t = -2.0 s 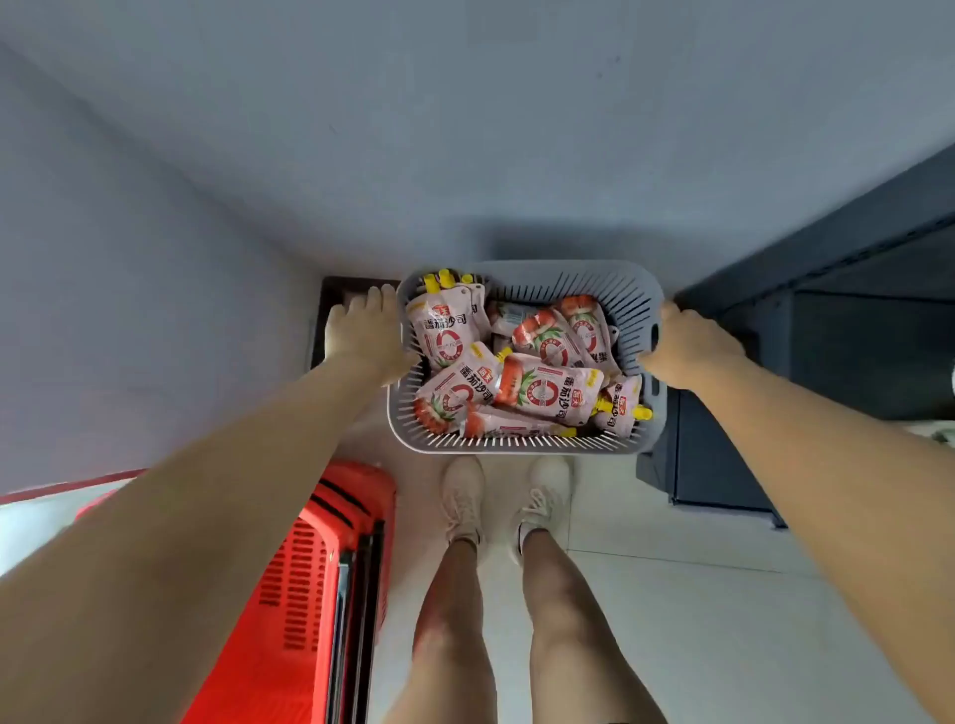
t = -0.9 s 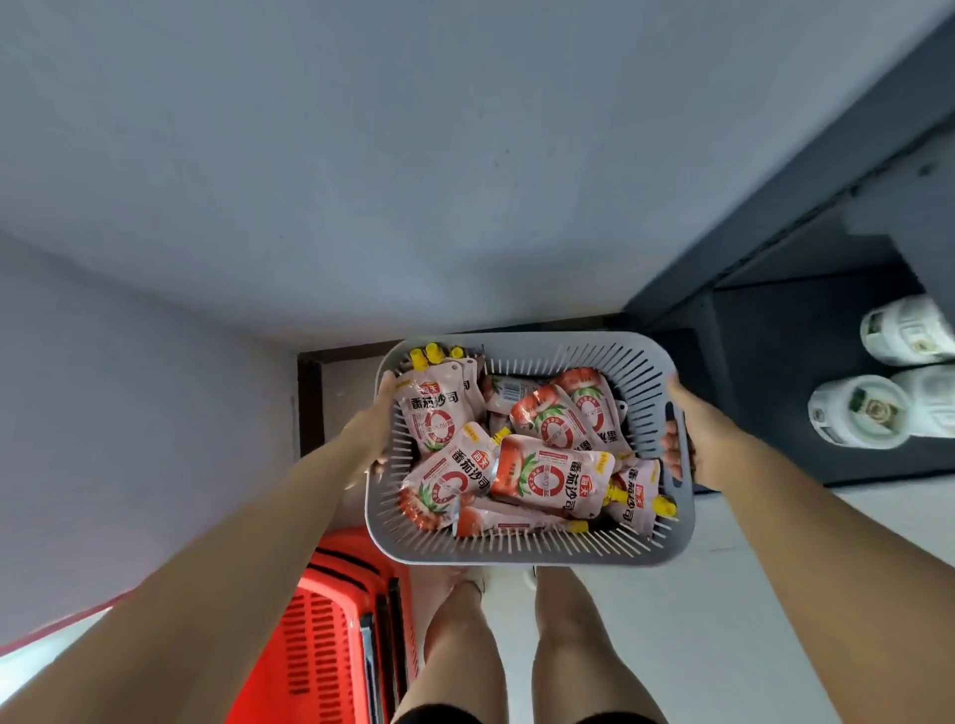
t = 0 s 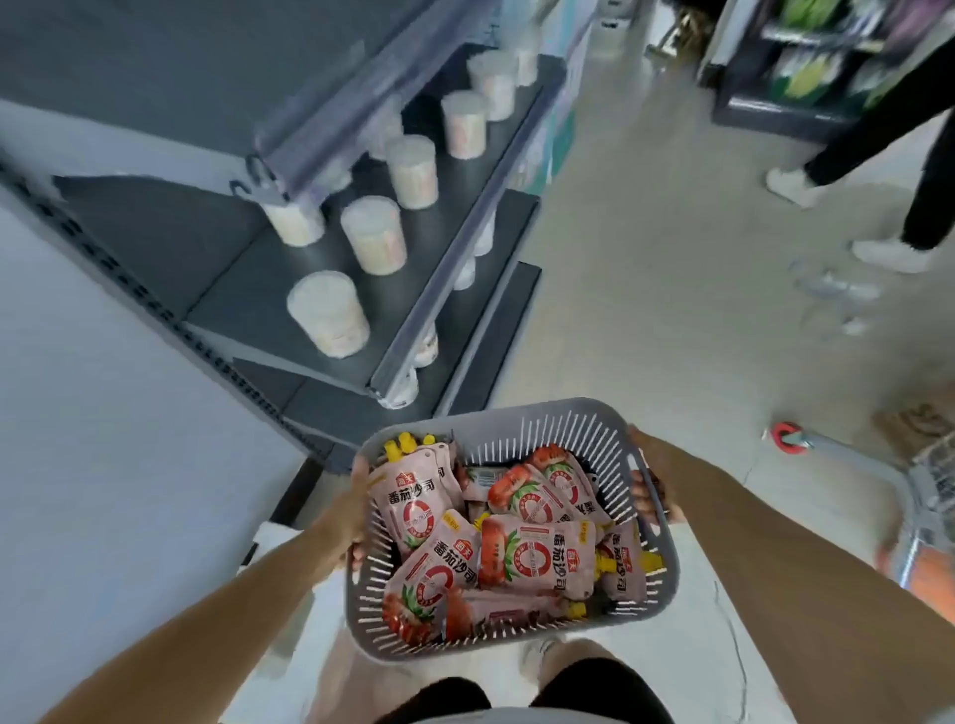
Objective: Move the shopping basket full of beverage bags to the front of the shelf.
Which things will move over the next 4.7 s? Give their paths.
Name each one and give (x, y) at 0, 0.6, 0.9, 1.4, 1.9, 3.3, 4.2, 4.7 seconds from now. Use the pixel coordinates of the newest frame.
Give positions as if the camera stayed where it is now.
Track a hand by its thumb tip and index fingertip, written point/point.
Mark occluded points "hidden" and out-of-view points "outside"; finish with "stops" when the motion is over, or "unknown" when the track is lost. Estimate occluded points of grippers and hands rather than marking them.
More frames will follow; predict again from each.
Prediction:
gray plastic basket: (510, 530) (723, 329) (757, 235) (827, 143) (893, 83) outside outside outside
left hand: (366, 463)/(384, 520) (626, 216)/(613, 272) (685, 131)/(666, 179) (779, 52)/(770, 85) (843, 8)/(832, 38) outside outside outside
right hand: (627, 424)/(648, 476) (858, 296)/(865, 335) (878, 226)/(878, 249) (931, 146)/(924, 167) outside outside outside outside

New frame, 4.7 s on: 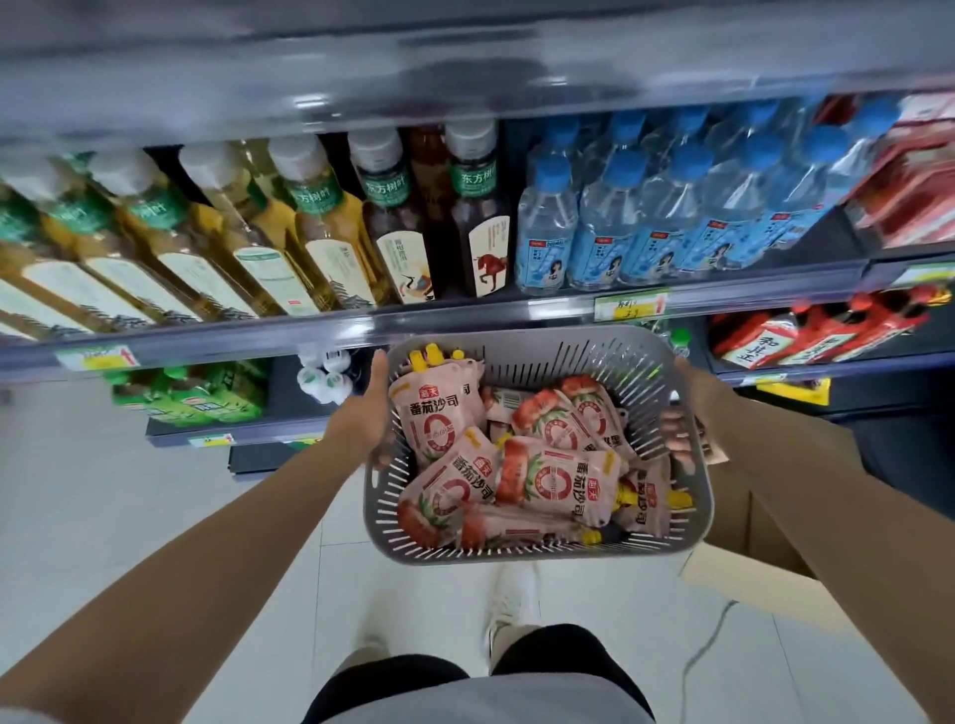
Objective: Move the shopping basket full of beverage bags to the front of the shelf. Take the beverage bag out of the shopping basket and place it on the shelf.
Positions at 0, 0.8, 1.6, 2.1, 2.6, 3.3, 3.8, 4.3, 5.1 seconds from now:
pink spouted pouch: (558, 481) (574, 478) (493, 401) (473, 403) (474, 398) (466, 401) (422, 382) outside outside
pink spouted pouch: (551, 421) (551, 421) (563, 442) (548, 434) (565, 436) (569, 433) (612, 400) (267, 324) outside
left hand: (390, 346)/(393, 431) (557, 502)/(584, 440) (505, 458)/(468, 362) (488, 457)/(453, 367) (491, 449)/(450, 369) (487, 454)/(435, 379) (452, 447)/(390, 346) outside outside
right hand: (675, 355)/(669, 412) (615, 417)/(635, 421) (565, 437)/(605, 415) (539, 468)/(575, 388) (593, 459)/(522, 445) (509, 461)/(580, 396) (566, 414)/(643, 392) (65, 440)/(308, 254) outside

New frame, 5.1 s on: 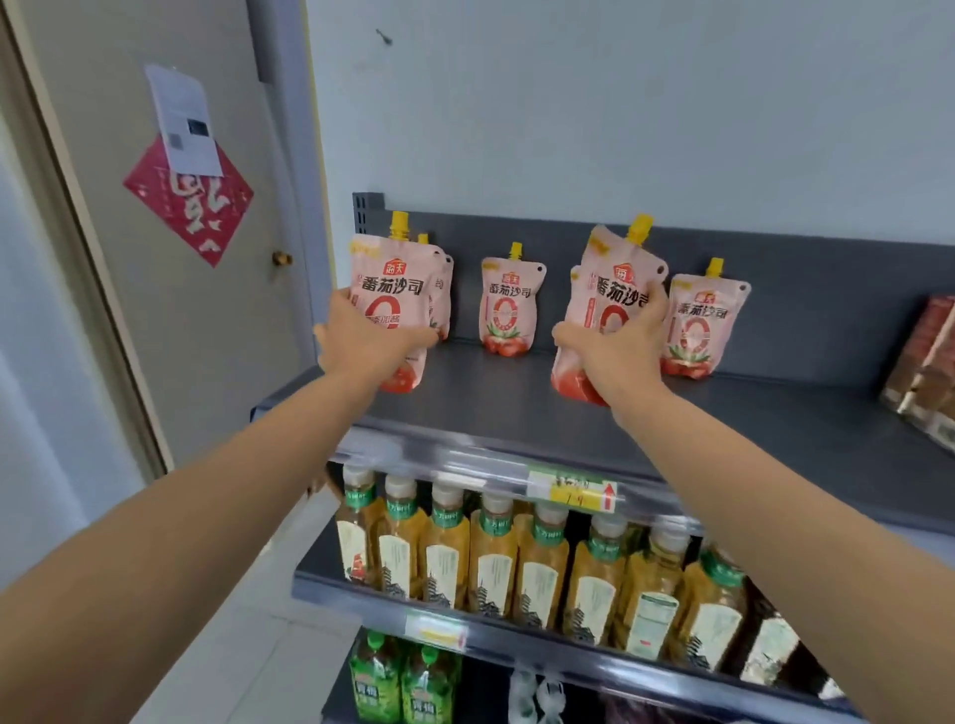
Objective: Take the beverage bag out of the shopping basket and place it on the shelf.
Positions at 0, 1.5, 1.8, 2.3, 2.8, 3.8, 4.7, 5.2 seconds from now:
pink spouted pouch: (391, 306) (416, 305) (413, 303) stops
pink spouted pouch: (606, 313) (513, 314) (506, 309) stops
left hand: (440, 328)/(366, 298) (448, 329)/(393, 295) (439, 331)/(379, 295) (486, 345)/(438, 261) (836, 676)/(795, 496) outside outside outside
right hand: (554, 323)/(649, 280) (466, 322)/(548, 291) (471, 332)/(553, 291) (550, 354)/(614, 321) outside outside outside outside

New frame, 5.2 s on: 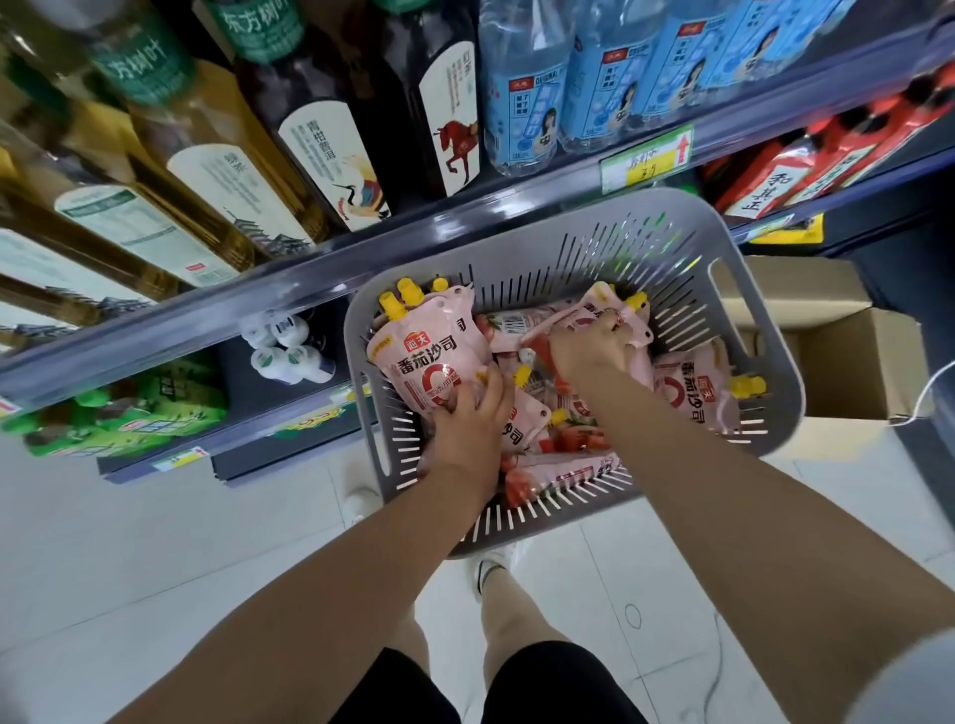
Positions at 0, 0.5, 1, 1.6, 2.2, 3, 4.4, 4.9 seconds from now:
pink spouted pouch: (510, 424) (510, 424) (517, 419) (516, 353) (538, 349) hidden hidden hidden
pink spouted pouch: (585, 334) (599, 363) (629, 366) (632, 374) (654, 358) hidden hidden hidden
left hand: (487, 454)/(508, 366) (489, 450)/(509, 366) (484, 454)/(525, 358) (521, 407)/(509, 329) (532, 434)/(532, 290) unknown
right hand: (561, 329)/(617, 313) (548, 387)/(600, 366) (596, 359)/(607, 364) (588, 382)/(608, 377) (585, 378)/(615, 370) unknown

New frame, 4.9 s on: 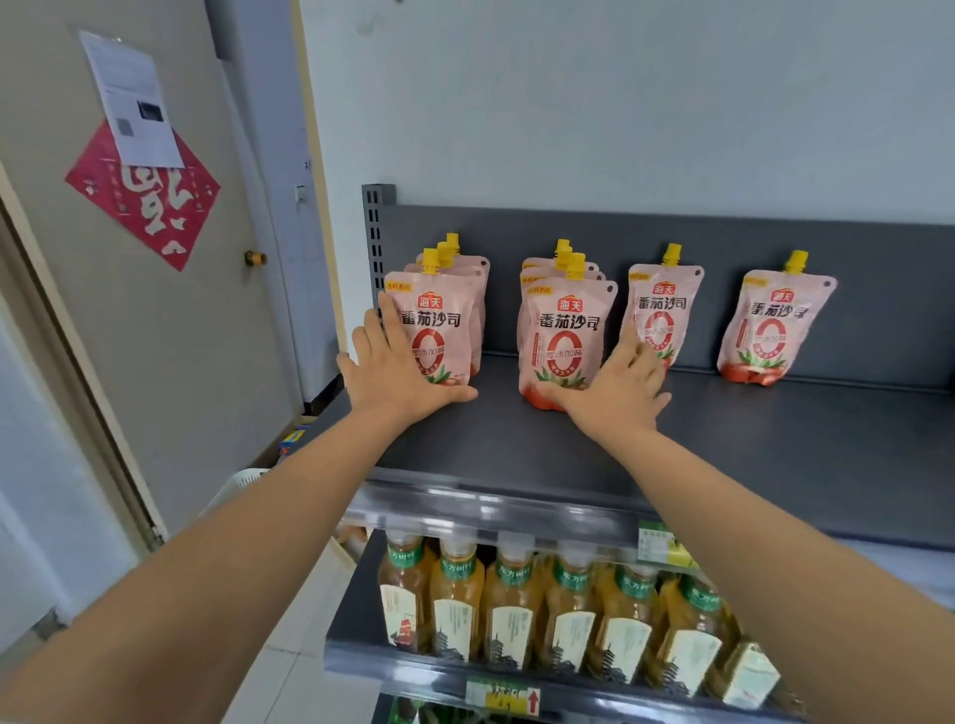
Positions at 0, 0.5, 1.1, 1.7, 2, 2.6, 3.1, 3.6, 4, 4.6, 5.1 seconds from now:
pink spouted pouch: (434, 328) (460, 310) stops
pink spouted pouch: outside outside outside outside outside outside outside outside outside outside (529, 669)
left hand: (479, 391)/(382, 292) (618, 510)/(513, 364) outside outside outside outside outside outside outside outside outside/(440, 604)
right hand: (537, 379)/(639, 320) (757, 541)/(862, 445) outside outside outside outside outside outside outside outside outside/(904, 610)

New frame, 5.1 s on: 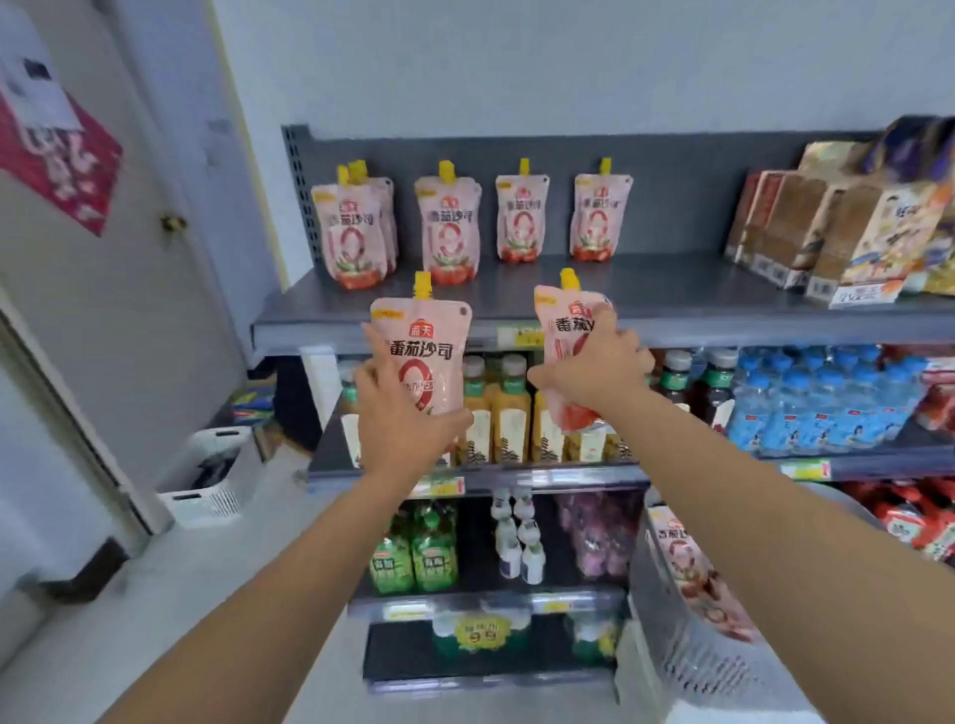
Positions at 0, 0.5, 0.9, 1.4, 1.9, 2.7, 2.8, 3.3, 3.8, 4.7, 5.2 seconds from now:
pink spouted pouch: (419, 358) (296, 251) (348, 239) (352, 249) (351, 244) (295, 201) (295, 201) hidden hidden hidden hidden
pink spouted pouch: (576, 355) (471, 212) (455, 222) (428, 247) (389, 250) (346, 253) (346, 253) (346, 253) hidden hidden hidden
pink spouted pouch: (679, 549) (679, 549) (679, 549) (679, 549) (679, 549) (679, 549) (679, 549) (679, 549) (679, 549) (658, 543) (701, 553)
left hand: (471, 409)/(366, 321) (350, 284)/(237, 222) (384, 267)/(295, 209) (374, 277)/(306, 216) (358, 289)/(329, 220) (292, 242)/(270, 199) (332, 273)/(313, 217) (620, 482)/(623, 405) (735, 555)/(738, 491) (710, 538)/(636, 529) (747, 562)/(666, 504)
right hand: (528, 370)/(595, 306) (421, 236)/(493, 156) (413, 239)/(470, 172) (389, 264)/(442, 196) (335, 265)/(409, 201) (339, 279)/(378, 219) (392, 303)/(423, 245) (710, 475)/(764, 418) (829, 561)/(857, 538) (760, 556)/(769, 580) (755, 529)/(761, 547)

